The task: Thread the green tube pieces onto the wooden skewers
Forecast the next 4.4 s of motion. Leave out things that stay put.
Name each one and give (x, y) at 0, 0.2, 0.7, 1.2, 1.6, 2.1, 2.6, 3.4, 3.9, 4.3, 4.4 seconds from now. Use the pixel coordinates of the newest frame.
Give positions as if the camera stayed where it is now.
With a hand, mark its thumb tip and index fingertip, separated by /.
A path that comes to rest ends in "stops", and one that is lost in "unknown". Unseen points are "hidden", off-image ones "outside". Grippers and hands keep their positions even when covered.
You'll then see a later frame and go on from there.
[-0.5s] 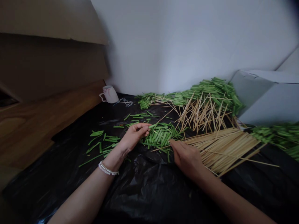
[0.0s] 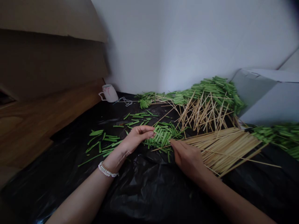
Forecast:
green tube piece: hidden hidden hidden hidden hidden hidden hidden (135, 131) (139, 124) (152, 131) (154, 130)
left hand: (154, 133)/(155, 130) (153, 131)/(154, 128) (153, 130)/(154, 129) (153, 130)/(155, 130) (155, 131)/(156, 130) (156, 133)/(156, 135) (147, 123)/(150, 125) (138, 133)/(133, 135) (142, 124)/(139, 126) (154, 134)/(154, 132) (156, 135)/(155, 133)

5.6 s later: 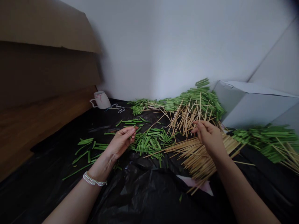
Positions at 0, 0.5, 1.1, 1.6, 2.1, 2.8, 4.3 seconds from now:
green tube piece: (135, 129) (138, 132) stops

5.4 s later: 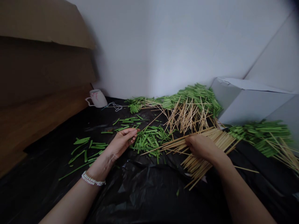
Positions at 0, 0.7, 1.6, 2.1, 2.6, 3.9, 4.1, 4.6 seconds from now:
wooden skewer: hidden hidden (176, 140) (161, 140) (158, 143) stops
green tube piece: (137, 131) (137, 131) (137, 132) (142, 139) (143, 138) stops
left hand: (138, 131)/(139, 131) (138, 132)/(139, 131) (138, 131)/(140, 131) (143, 138)/(146, 131) (145, 139)/(148, 133) (145, 139)/(146, 137) stops
right hand: (193, 145)/(191, 148) (193, 144)/(190, 146) (180, 140)/(180, 144) (172, 146)/(161, 137) (170, 149)/(158, 141) stops

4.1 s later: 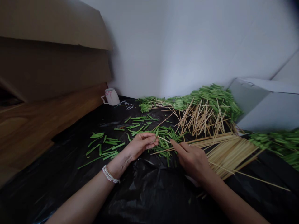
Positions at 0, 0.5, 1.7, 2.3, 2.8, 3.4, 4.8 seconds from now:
green tube piece: (156, 137) (157, 137) (156, 137) (157, 139) (158, 139) (162, 142) hidden
left hand: (157, 137)/(156, 137) (157, 139)/(156, 137) (157, 140)/(155, 138) (158, 141)/(155, 140) (159, 142)/(156, 140) (162, 143)/(160, 142) (131, 124)/(133, 125)

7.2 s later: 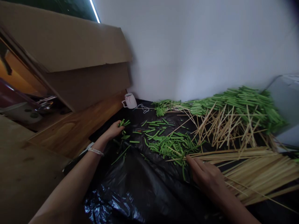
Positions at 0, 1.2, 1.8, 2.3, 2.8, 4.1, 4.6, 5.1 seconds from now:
wooden skewer: (185, 158) (184, 159) (183, 158) (184, 159) (184, 159) (188, 154) (187, 155) (190, 150)
small bunch of green tube pieces: (125, 136) (125, 136) (124, 136) (125, 135) (119, 128) hidden hidden hidden
green tube piece: hidden hidden hidden hidden hidden hidden (162, 137) (171, 137)
right hand: (194, 166)/(187, 158) (194, 166)/(186, 159) (194, 166)/(185, 159) (194, 166)/(184, 159) (194, 166)/(184, 159) (195, 161)/(189, 154) (193, 161)/(188, 154) (199, 159)/(191, 150)

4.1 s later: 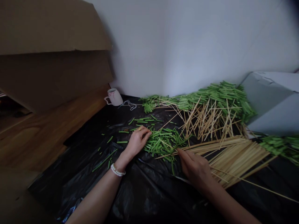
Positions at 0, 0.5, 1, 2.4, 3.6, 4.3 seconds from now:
green tube piece: hidden (150, 135) (159, 135) (160, 136) (161, 139) (163, 139)
left hand: (151, 133)/(152, 135) (153, 135)/(154, 135) (161, 138)/(160, 137) (161, 139)/(160, 136) (162, 142)/(161, 142) (163, 139)/(163, 138)

